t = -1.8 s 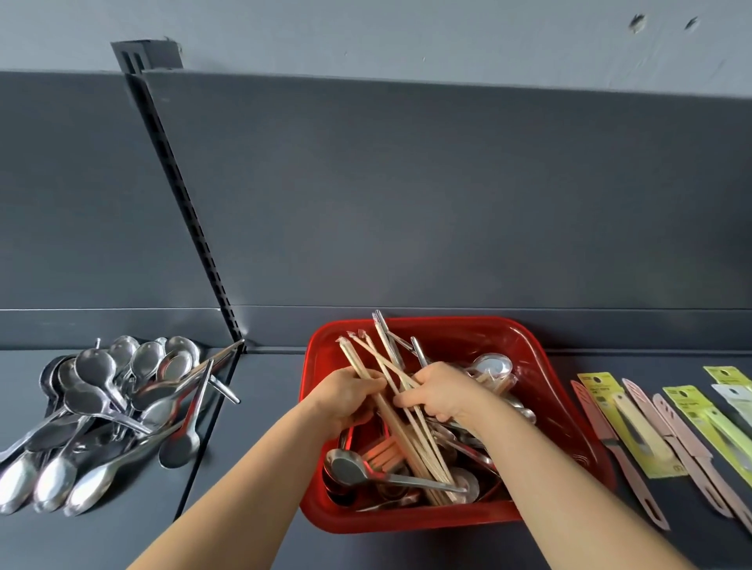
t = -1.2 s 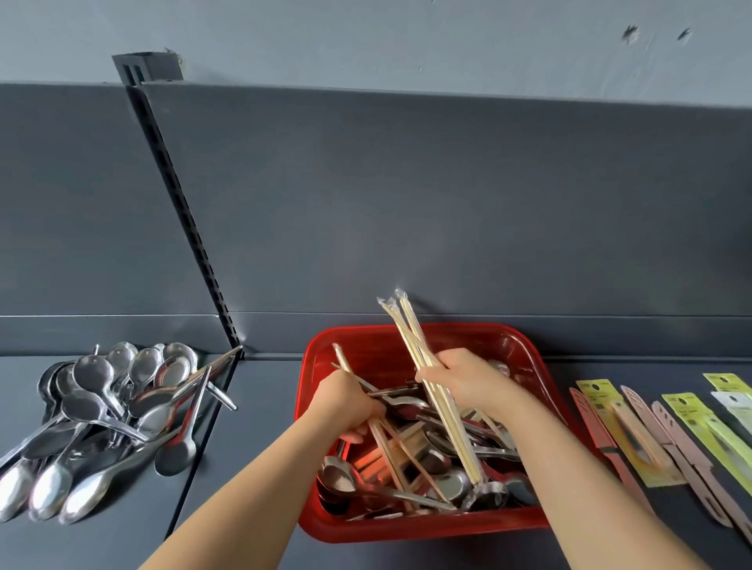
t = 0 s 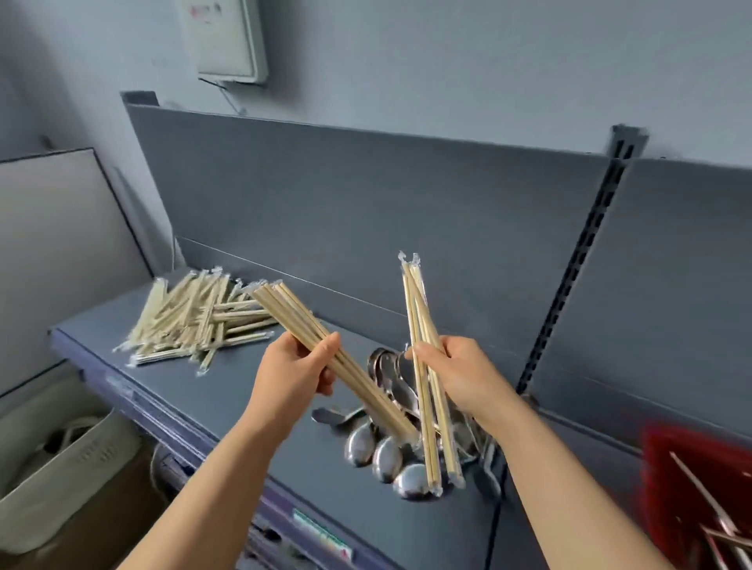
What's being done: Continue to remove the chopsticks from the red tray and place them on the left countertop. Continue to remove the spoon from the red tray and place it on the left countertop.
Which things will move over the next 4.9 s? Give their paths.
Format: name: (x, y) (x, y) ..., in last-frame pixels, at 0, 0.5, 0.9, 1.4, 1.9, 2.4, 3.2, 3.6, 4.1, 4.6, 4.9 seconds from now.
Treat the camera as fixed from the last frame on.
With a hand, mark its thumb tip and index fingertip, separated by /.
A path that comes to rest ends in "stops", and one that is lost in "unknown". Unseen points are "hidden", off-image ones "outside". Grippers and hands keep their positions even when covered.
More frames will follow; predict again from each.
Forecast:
bundle of wrapped wooden chopsticks: (337, 362) (170, 337) (188, 300) (217, 306) (195, 300) hidden hidden hidden hidden hidden hidden
bundle of wrapped wooden chopsticks: (429, 374) (248, 337) (236, 304) (245, 316) (243, 309) (243, 309) hidden hidden hidden hidden hidden
left hand: (337, 336)/(331, 351) (172, 317)/(168, 330) (194, 285)/(186, 292) (215, 294)/(200, 280) (203, 289)/(212, 283) (266, 359)/(273, 356) outside outside outside outside outside
right hand: (416, 345)/(409, 363) (241, 321)/(249, 333) (229, 293)/(234, 302) (261, 309)/(262, 293) (252, 319)/(268, 312) (353, 513)/(349, 499) outside outside outside outside outside

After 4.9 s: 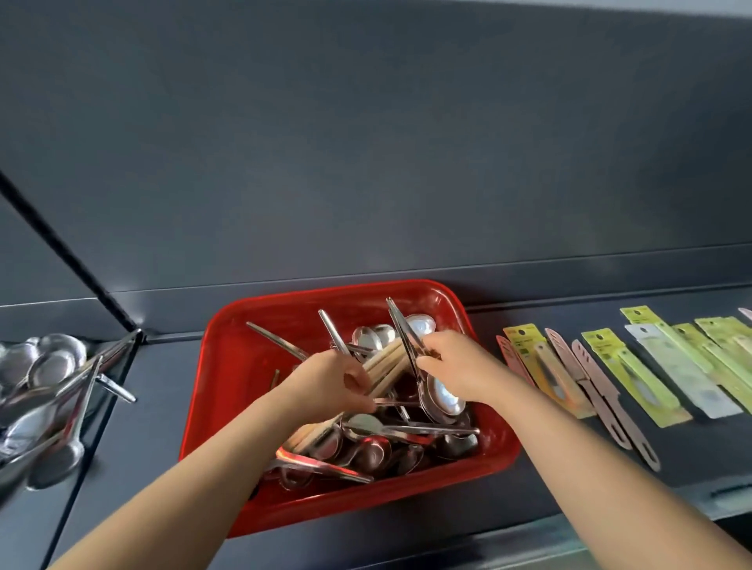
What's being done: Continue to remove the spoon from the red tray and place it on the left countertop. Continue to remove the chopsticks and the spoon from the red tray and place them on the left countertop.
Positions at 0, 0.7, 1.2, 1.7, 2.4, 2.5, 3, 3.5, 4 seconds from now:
bunch of metal spoons: (382, 405) (387, 418) (380, 411) (374, 399) (128, 339) (54, 355) outside outside outside
bunch of metal spoons: (423, 364) (432, 363) (405, 385) (429, 326) (246, 293) (176, 302) (18, 392) (21, 384) (22, 387)
left hand: (375, 405)/(370, 392) (372, 429)/(368, 407) (360, 412)/(363, 394) (344, 377)/(343, 375) (60, 345)/(64, 365) outside outside outside outside
right hand: (420, 357)/(435, 367) (432, 363)/(416, 364) (387, 391)/(392, 388) (419, 298)/(421, 305) (243, 265)/(239, 277) (181, 277)/(175, 289) (58, 365)/(45, 376) (55, 384)/(58, 381) (105, 367)/(140, 355)

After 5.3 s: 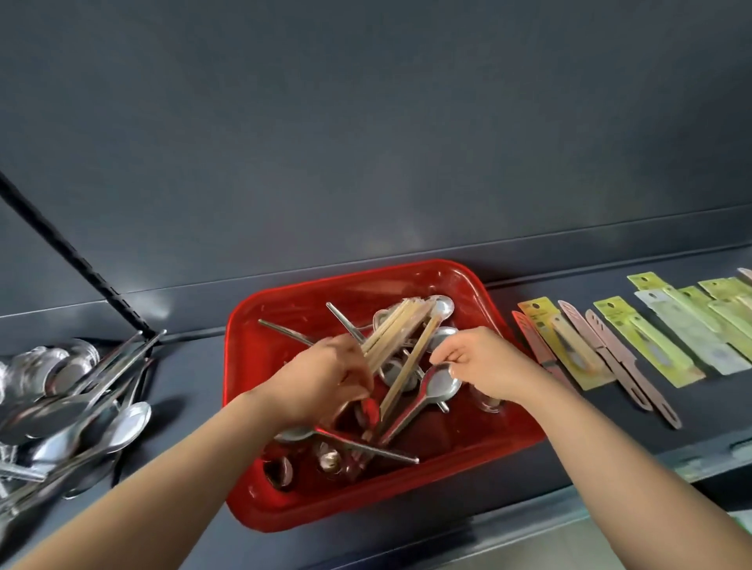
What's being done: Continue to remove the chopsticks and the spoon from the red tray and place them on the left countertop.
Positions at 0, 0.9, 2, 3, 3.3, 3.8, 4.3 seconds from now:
bunch of metal spoons: (335, 429) (353, 410) (322, 351) (306, 324) (305, 318) (334, 307) (52, 320)
bunch of metal spoons: (432, 390) (425, 407) (420, 390) (419, 368) (417, 364) (447, 296) (219, 303)
left hand: (369, 391)/(373, 386) (348, 424)/(351, 409) (338, 324)/(335, 343) (288, 323)/(282, 323) (292, 319)/(278, 324) (340, 307)/(341, 326) (61, 329)/(65, 365)
right hand: (457, 366)/(430, 363) (429, 394)/(435, 382) (426, 389)/(443, 391) (430, 376)/(433, 369) (436, 370)/(443, 381) (482, 273)/(499, 291) (249, 265)/(263, 292)

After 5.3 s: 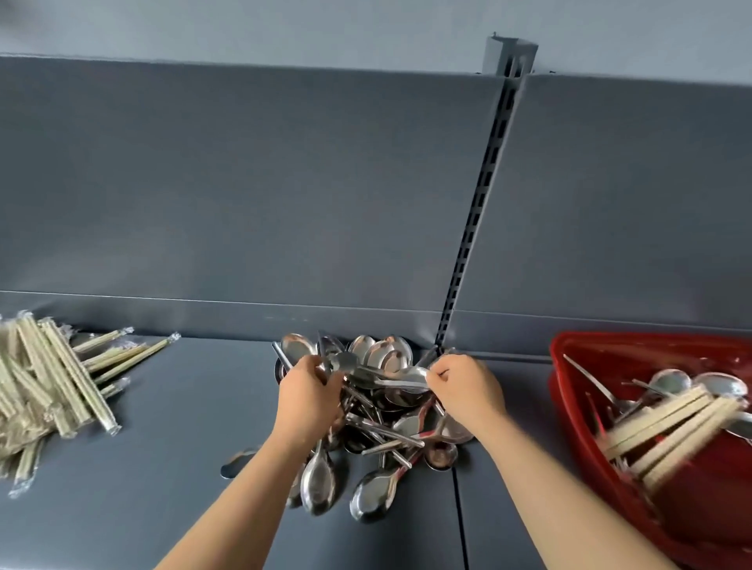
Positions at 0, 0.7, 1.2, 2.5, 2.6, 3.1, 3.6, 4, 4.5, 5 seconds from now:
few wrapped wooden chopsticks: (652, 421) (652, 421) (648, 422) (640, 400) (639, 396) (647, 388) (629, 339) (326, 404) outside outside
few wrapped wooden chopsticks: (687, 441) (687, 441) (687, 441) (663, 443) (660, 445) (693, 454) (718, 368) (475, 360) (83, 438) (36, 358)
left hand: (336, 368)/(330, 377) (501, 354)/(495, 340) (648, 426)/(638, 410) (628, 411)/(630, 420) (624, 406)/(625, 415) (642, 401)/(634, 408) (632, 357)/(632, 368) (337, 419)/(342, 443) outside outside
right hand: (434, 373)/(434, 385) (664, 381)/(658, 383) (751, 440)/(743, 446) (660, 401)/(678, 416) (657, 404)/(674, 410) (676, 415)/(690, 386) (700, 314)/(702, 319) (460, 320)/(467, 337) (109, 387)/(106, 405) (71, 321)/(68, 333)

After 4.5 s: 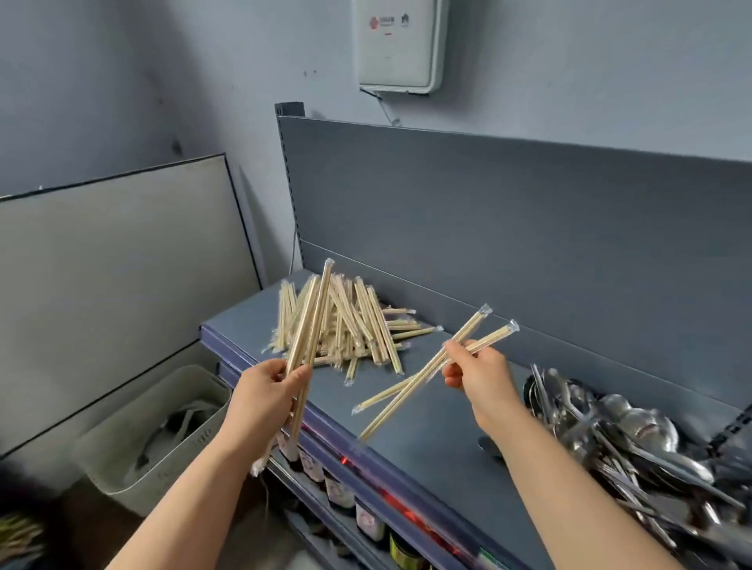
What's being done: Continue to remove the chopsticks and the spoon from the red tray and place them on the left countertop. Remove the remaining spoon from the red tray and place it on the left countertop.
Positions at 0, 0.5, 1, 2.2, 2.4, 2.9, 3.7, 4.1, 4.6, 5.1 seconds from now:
few wrapped wooden chopsticks: (301, 358) (308, 283) (323, 297) hidden hidden hidden hidden hidden hidden hidden
few wrapped wooden chopsticks: (435, 367) (385, 318) (379, 334) hidden hidden hidden hidden hidden hidden hidden
left hand: (309, 362)/(304, 383) (314, 288)/(298, 299) (342, 299)/(330, 301) (438, 375)/(447, 374) (548, 467)/(561, 464) outside outside outside outside outside
right hand: (448, 342)/(444, 353) (399, 293)/(395, 299) (383, 317)/(392, 321) outside outside unknown

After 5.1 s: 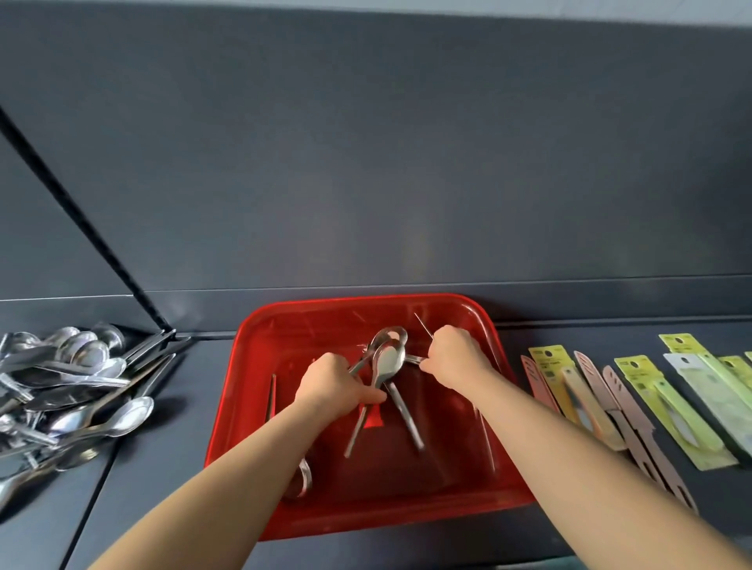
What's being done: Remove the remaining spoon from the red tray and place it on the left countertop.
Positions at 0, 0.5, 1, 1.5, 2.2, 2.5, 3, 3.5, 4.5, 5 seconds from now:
bunch of metal spoons: (370, 367) (361, 378) (316, 356) (315, 383) (253, 353) (104, 340) outside (35, 388) hidden hidden
bunch of metal spoons: (441, 362) (437, 382) (427, 386) (422, 387) (351, 375) (226, 348) (97, 379) (119, 401) stops
metal spoon: hidden hidden (269, 470) (269, 470) (269, 470) (269, 470) (269, 470) (269, 470) (269, 470) (338, 432)
metal spoon: hidden hidden (286, 436) (286, 436) (286, 436) (286, 436) hidden hidden (366, 415) (385, 409)
left hand: (385, 394)/(353, 392) (368, 383)/(348, 394) (317, 345)/(306, 379) (324, 414)/(305, 405) (266, 342)/(231, 353) (120, 323)/(90, 354) (19, 372)/outside (18, 368)/(18, 354) (260, 391)/(258, 351) (335, 428)/(330, 416)
right hand: (423, 362)/(437, 359) (433, 382)/(446, 378) (412, 389)/(427, 385) (409, 393)/(426, 388) (334, 369)/(354, 375) (203, 339)/(230, 343) (93, 372)/(98, 374) (144, 352)/(125, 348) (361, 408)/(344, 388) (368, 392)/(401, 394)

